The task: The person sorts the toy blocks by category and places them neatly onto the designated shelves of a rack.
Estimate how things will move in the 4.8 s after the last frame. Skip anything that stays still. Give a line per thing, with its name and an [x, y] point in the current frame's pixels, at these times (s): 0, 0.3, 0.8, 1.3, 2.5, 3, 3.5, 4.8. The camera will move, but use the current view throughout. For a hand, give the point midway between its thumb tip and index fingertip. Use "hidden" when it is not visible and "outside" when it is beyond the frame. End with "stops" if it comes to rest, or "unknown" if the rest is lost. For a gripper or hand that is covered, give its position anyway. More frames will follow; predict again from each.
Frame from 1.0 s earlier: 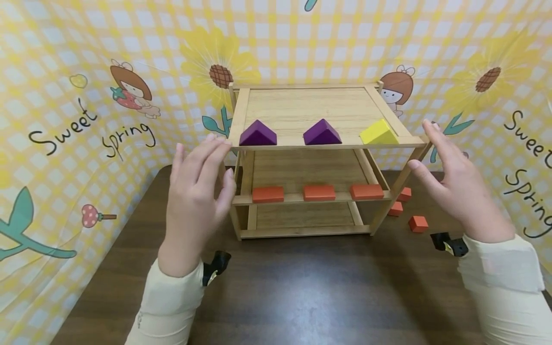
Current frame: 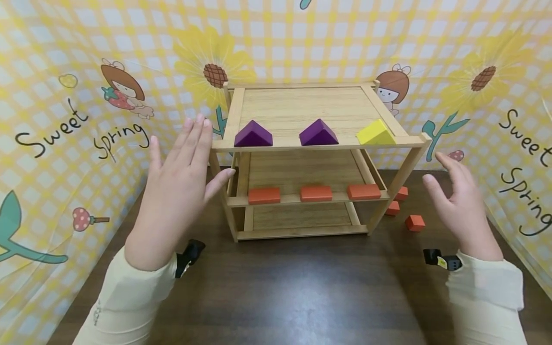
small orange cube: [415, 223] [415, 223] [415, 223] [415, 223] [410, 224] [409, 224] [407, 221] [395, 222]
right hand: [420, 163] [417, 184] [411, 210] [409, 217] [400, 224] [399, 223] [397, 221] [384, 223]

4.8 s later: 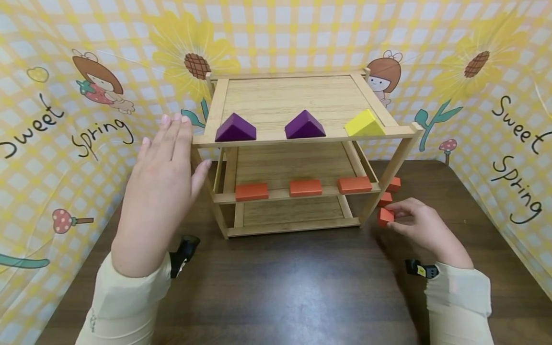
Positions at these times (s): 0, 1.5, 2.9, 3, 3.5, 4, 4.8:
small orange cube: [386, 217] [357, 224] [348, 219] stops
right hand: [376, 217] [349, 222] [341, 216] stops

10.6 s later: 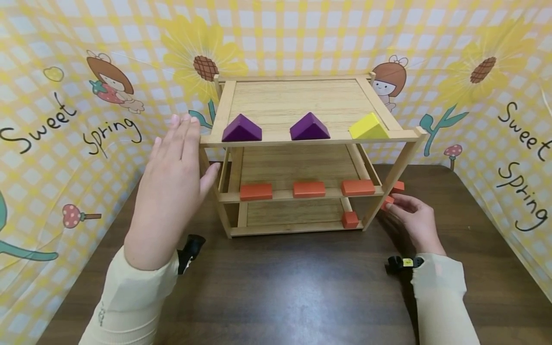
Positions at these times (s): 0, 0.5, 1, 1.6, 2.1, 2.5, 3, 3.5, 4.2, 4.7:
small orange cube: [388, 202] [390, 199] [392, 198] [392, 203] [394, 204] [389, 207] [377, 208] [352, 216] [333, 217] [323, 218]
right hand: [378, 199] [380, 197] [383, 198] [385, 202] [389, 203] [386, 205] [372, 207] [348, 213] [328, 215] [317, 217]

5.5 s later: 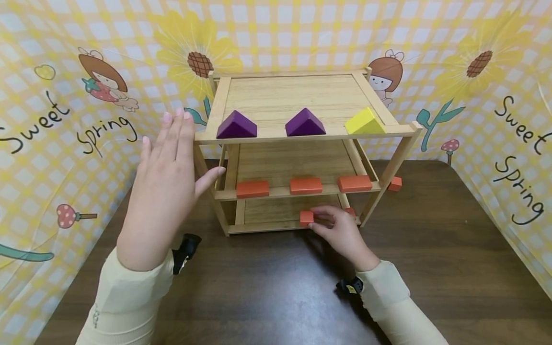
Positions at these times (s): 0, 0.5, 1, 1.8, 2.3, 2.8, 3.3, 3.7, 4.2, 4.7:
right hand: [300, 217] [299, 218] [297, 217] [298, 217] [297, 216] [295, 214] [307, 205] [326, 195] [348, 187] [378, 178]

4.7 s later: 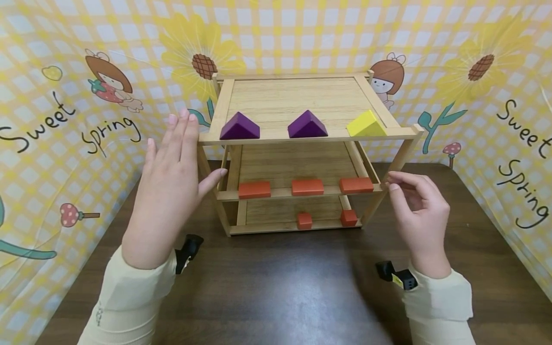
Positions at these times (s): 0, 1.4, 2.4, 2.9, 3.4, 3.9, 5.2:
right hand: [380, 179] [398, 181] [394, 180] [389, 181] [388, 185] stops

